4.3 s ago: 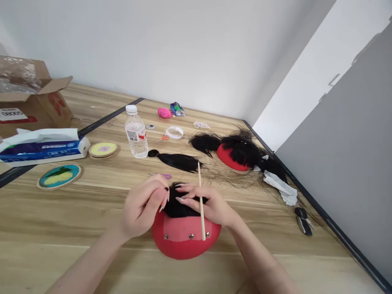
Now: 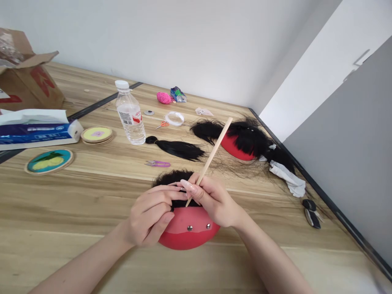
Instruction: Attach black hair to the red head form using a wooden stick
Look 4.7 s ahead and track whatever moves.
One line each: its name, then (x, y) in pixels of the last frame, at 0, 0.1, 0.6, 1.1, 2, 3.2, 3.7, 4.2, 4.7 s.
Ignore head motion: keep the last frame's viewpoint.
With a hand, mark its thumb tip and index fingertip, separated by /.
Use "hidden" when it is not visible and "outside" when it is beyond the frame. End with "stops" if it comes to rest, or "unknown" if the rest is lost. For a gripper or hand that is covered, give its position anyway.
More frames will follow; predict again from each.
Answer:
wooden stick: (209, 162) (209, 162) (214, 164) (218, 168) (219, 169) (210, 165) (210, 165) (215, 166) (210, 164)
thin strand of black hair: (172, 209) (172, 209) (173, 211) (181, 222) hidden (186, 235) (188, 238) stops
left hand: (171, 212)/(175, 219) (171, 212)/(175, 219) (172, 215)/(175, 223) (182, 225)/(178, 226) (180, 217)/(181, 223) (182, 237)/(186, 246) (185, 239)/(186, 246) stops
right hand: (187, 186)/(190, 201) (187, 186)/(189, 200) (191, 182)/(192, 201) (201, 172)/(192, 202) (203, 170)/(195, 200) (196, 170)/(193, 199) (198, 169)/(192, 198) (197, 173)/(194, 203) (194, 174)/(191, 199)

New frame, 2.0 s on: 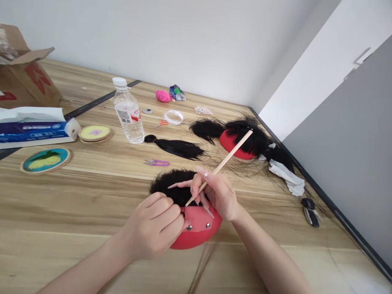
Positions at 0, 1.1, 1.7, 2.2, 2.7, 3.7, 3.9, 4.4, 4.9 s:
wooden stick: (219, 168) (210, 164) (209, 164) (215, 165) (210, 163) (207, 164) (212, 164) (222, 172) (230, 181)
thin strand of black hair: hidden (186, 235) (188, 238) (188, 240) (189, 239) (189, 239) (189, 239) (188, 250) (187, 251)
left hand: (180, 217)/(181, 222) (182, 237)/(185, 246) (185, 239)/(185, 246) (185, 240)/(184, 247) (186, 241)/(185, 248) (187, 240)/(184, 249) (187, 238)/(184, 248) (188, 248)/(176, 264) (187, 248)/(176, 267)
right hand: (203, 169)/(195, 199) (196, 170)/(192, 199) (198, 168)/(192, 197) (197, 172)/(193, 202) (193, 173)/(191, 199) (195, 166)/(193, 196) (198, 166)/(195, 196) (209, 171)/(196, 206) (206, 183)/(192, 214)

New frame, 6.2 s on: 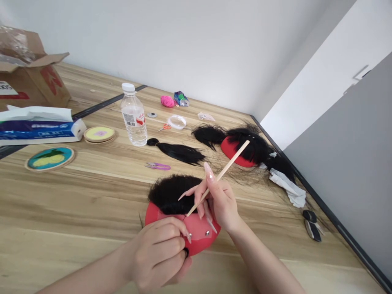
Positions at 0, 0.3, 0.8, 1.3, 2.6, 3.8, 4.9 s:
wooden stick: (218, 178) (214, 175) (211, 169) (213, 167) (219, 164) (236, 167) (291, 171)
thin strand of black hair: (186, 252) (185, 250) (187, 248) (184, 242) (185, 244) (176, 209) (126, 126)
left hand: (186, 251)/(178, 265) (186, 249)/(177, 265) (185, 248)/(180, 261) (182, 245)/(182, 258) (181, 241)/(180, 257) (166, 212)/(178, 231) (154, 109)/(148, 138)
right hand: (211, 172)/(193, 206) (202, 173)/(196, 201) (200, 168)/(198, 189) (202, 164)/(198, 180) (203, 161)/(201, 172) (216, 156)/(212, 161) (274, 153)/(275, 165)

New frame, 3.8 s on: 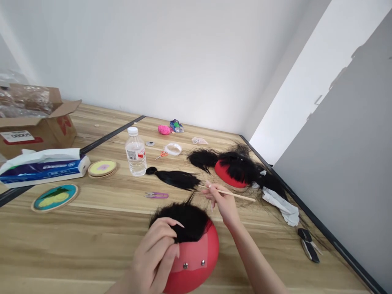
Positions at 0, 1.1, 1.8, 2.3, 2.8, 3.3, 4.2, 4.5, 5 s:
wooden stick: (227, 193) (268, 196) (219, 227) (264, 192) (260, 191) (256, 190) (254, 185) (255, 185) (257, 181)
thin strand of black hair: (176, 240) (138, 177) (184, 181) (146, 201) (175, 202) (175, 207) (167, 198) (164, 200) (155, 212)
left hand: (168, 244)/(178, 261) (158, 164)/(153, 181) (188, 190)/(188, 205) (166, 161)/(157, 186) (191, 174)/(181, 204) (190, 176)/(181, 206) (174, 166)/(167, 194) (176, 169)/(167, 198) (186, 176)/(172, 202)
right hand: (208, 185)/(206, 188) (252, 182)/(256, 191) (196, 200)/(183, 205) (270, 171)/(225, 174) (269, 171)/(227, 178) (262, 172)/(225, 177) (238, 174)/(224, 180) (239, 173)/(225, 179) (241, 171)/(230, 173)

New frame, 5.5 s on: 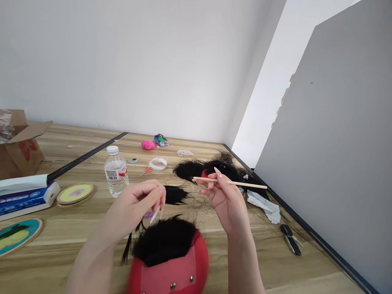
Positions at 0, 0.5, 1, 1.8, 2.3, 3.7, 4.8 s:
wooden stick: (230, 182) (227, 179) (216, 181) (221, 197) (247, 203) (215, 189) (195, 208)
thin strand of black hair: (136, 227) (135, 216) (139, 217) (141, 216) (142, 216) (145, 190) hidden
left hand: (167, 187)/(153, 213) (152, 180)/(145, 203) (158, 181)/(154, 202) (158, 180)/(156, 200) (158, 180)/(154, 202) (163, 178)/(155, 196) (172, 188)/(176, 196)
right hand: (219, 175)/(211, 177) (213, 176)/(209, 183) (203, 179)/(213, 199) (199, 185)/(193, 183) (237, 174)/(224, 173) (201, 179)/(202, 171) (179, 199)/(177, 183)

